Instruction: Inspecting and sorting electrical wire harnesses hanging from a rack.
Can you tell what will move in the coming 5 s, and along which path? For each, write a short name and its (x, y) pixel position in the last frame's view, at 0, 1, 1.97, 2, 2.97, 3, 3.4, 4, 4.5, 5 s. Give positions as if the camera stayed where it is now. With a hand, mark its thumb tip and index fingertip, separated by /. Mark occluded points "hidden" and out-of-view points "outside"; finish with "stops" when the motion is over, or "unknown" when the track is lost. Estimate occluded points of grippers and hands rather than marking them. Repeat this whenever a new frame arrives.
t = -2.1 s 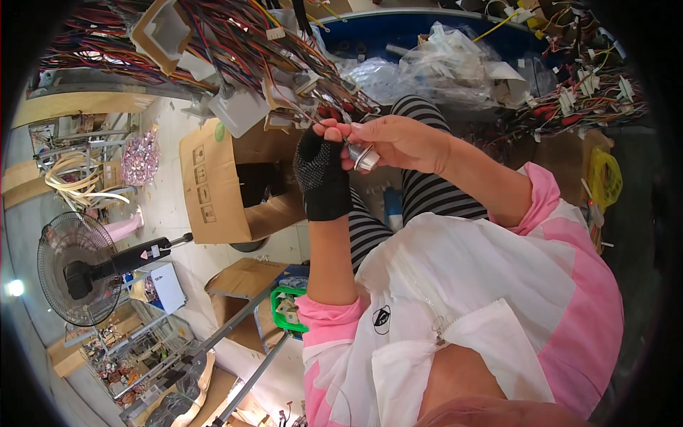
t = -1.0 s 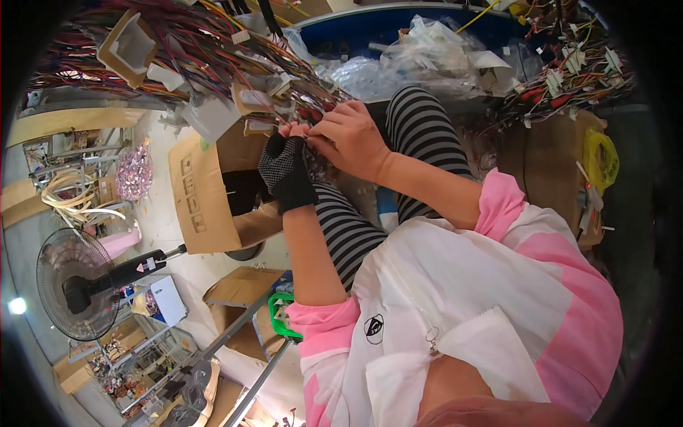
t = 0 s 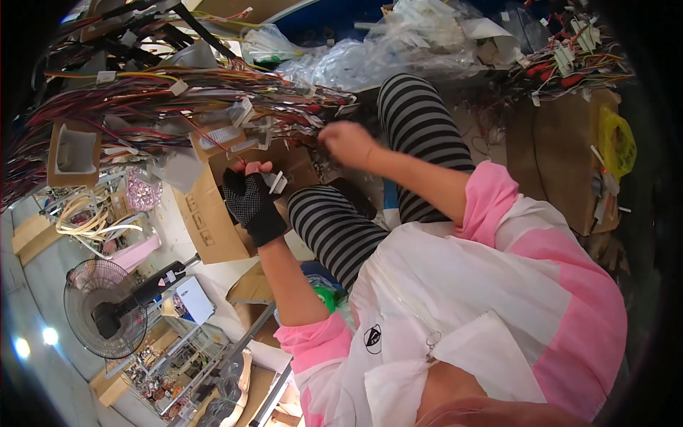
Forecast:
bundle of multicolored wire harnesses with white connectors: (160, 115) (169, 100) (243, 102) (245, 103) (311, 85) (309, 86) (300, 77) (292, 57) (280, 48) (279, 35)
left hand: (253, 164)/(248, 160) (243, 148)/(241, 138) (259, 143)/(256, 135) (262, 142)/(257, 134) (392, 105)/(379, 102) (396, 105)/(389, 102) (364, 114)/(359, 111) (336, 122)/(322, 126) (324, 114)/(305, 121) (340, 122)/(320, 114)
right hand: (329, 139)/(323, 141) (289, 44)/(293, 41) (299, 35)/(295, 46) (300, 33)/(297, 45) outside outside outside outside/(338, 0) (340, 1)/(337, 13) (321, 20)/(321, 14)

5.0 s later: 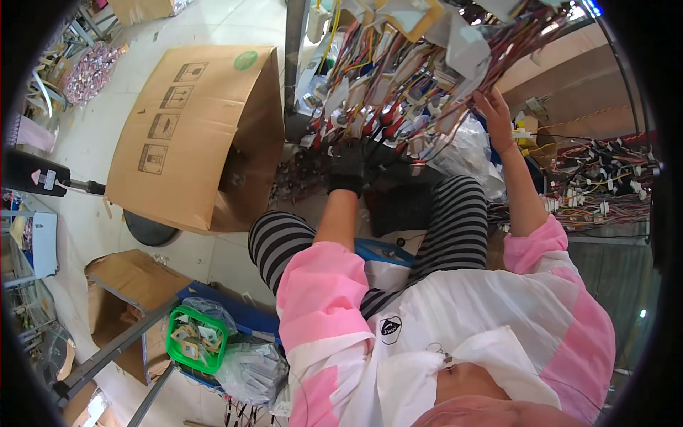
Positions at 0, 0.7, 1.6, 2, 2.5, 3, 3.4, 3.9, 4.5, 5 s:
bundle of multicolored wire harnesses with white connectors: (422, 64) (415, 36) outside outside outside outside outside hidden (551, 5) (538, 11)
left hand: (364, 160)/(351, 140) (363, 130)/(354, 114) (449, 48)/(414, 11) (468, 50)/(443, 28) (465, 60)/(481, 25) (481, 38)/(469, 12) outside unknown
right hand: (476, 93)/(473, 89) (424, 84)/(442, 81) (516, 40)/(496, 20) outside (482, 0)/(457, 3) (517, 36)/(506, 22) unknown

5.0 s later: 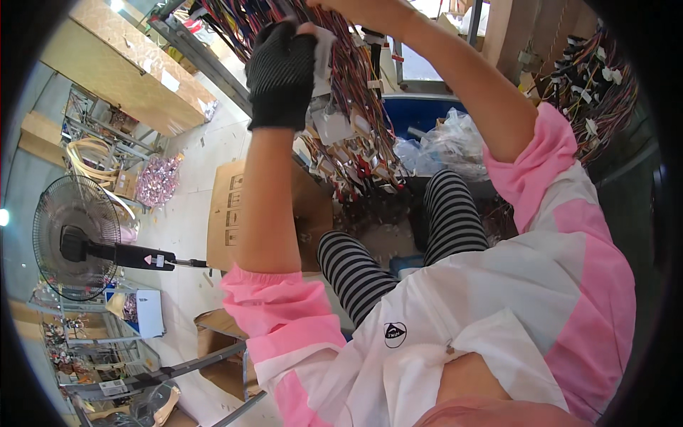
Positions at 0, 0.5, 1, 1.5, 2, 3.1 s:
bundle of multicolored wire harnesses with white connectors: (331, 75) (315, 50) (311, 40) (312, 56) (295, 67) (334, 65)
left hand: (308, 29)/(300, 28) (342, 94)/(333, 89) (352, 102)/(352, 100) (347, 111)/(334, 91) (328, 104)/(304, 88) (354, 112)/(329, 104)
right hand: outside (367, 87)/(369, 88) (378, 121)/(360, 120) (412, 105)/(393, 99) (320, 31)/(303, 33) (334, 19)/(309, 32)

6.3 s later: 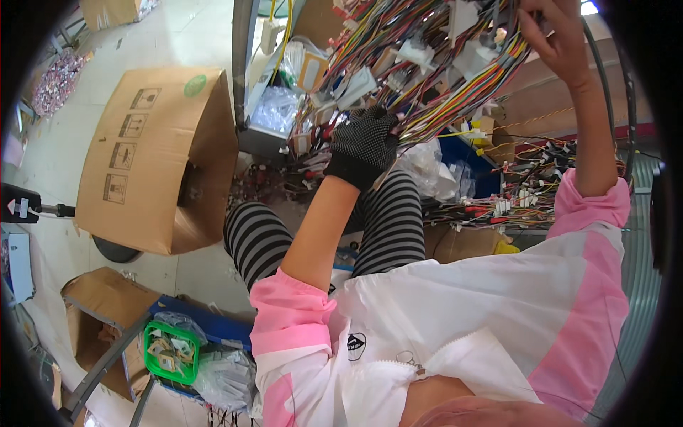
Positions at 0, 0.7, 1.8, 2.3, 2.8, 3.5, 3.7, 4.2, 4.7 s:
bundle of multicolored wire harnesses with white connectors: (422, 75) (434, 28) (438, 11) (443, 11) (455, 16) (434, 19) (435, 18) (439, 18) (429, 36)
left hand: (395, 128)/(396, 116) (415, 43)/(395, 35) (483, 36)/(456, 28) (456, 16)/(426, 11) (468, 4)/outside outside outside outside outside
right hand: (533, 12)/(538, 13) (527, 9)/(532, 9) (521, 7)/(532, 11) (518, 6)/(529, 8) (515, 15)/(521, 5) (502, 13)/outside (501, 12)/outside (496, 12)/outside (489, 5)/outside

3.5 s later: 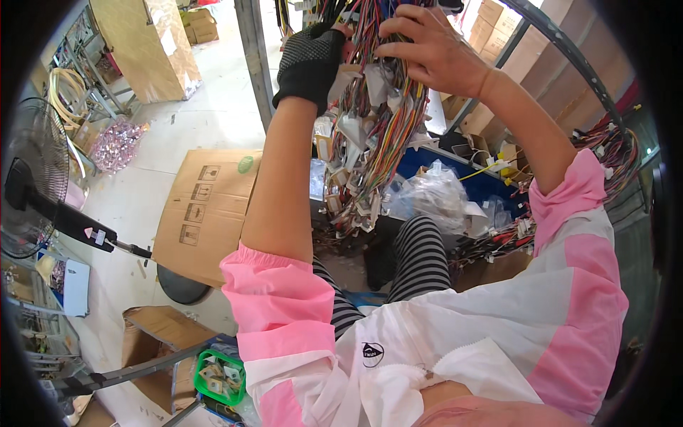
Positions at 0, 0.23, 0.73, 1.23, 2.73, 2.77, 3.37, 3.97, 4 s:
bundle of multicolored wire harnesses with white connectors: (371, 96) (374, 94) (374, 94) (377, 108) (359, 108) (359, 111) (352, 146) (348, 157) (349, 156)
left hand: (347, 29)/(350, 38) (330, 30)/(342, 32) (329, 30)/(346, 35) (343, 35)/(345, 36) (287, 80)/(285, 73) (285, 93)/(285, 85) (338, 211)/(331, 208) (357, 225)/(360, 228) (360, 230)/(363, 231)
right hand: (413, 65)/(388, 52) (410, 66)/(391, 53) (407, 68)/(390, 56) (398, 67)/(391, 55) (348, 144)/(353, 149) (353, 143)/(355, 147) (380, 149)/(376, 144) (383, 234)/(373, 232) (383, 238)/(371, 237)

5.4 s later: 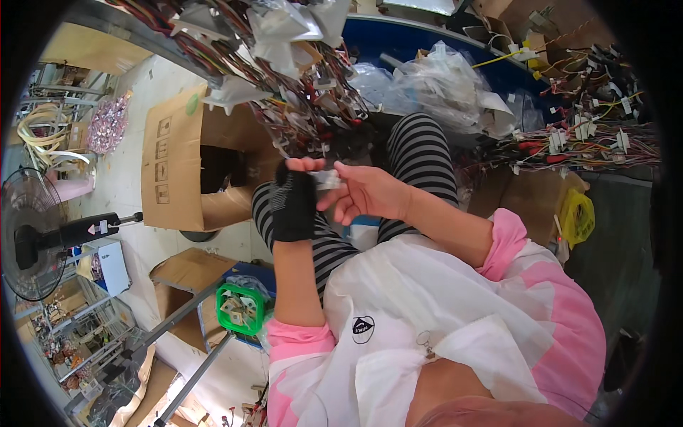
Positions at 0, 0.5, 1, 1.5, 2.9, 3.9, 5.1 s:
bundle of multicolored wire harnesses with white connectors: (277, 53) (272, 62) (279, 69) (277, 70) (293, 79) (320, 94) (356, 74)
left hand: (298, 162)/(306, 163) (267, 149)/(260, 155) (258, 141)/(248, 149) (343, 96)/(351, 95) (286, 138)/(277, 127) (305, 166)/(305, 162) (320, 107)/(299, 89)
right hand: (339, 168)/(326, 190) (346, 79)/(345, 61) (368, 99)/(362, 99) (375, 111)/(364, 120) (387, 57)/(388, 53) (371, 89)/(366, 88) (397, 92)/(393, 95)

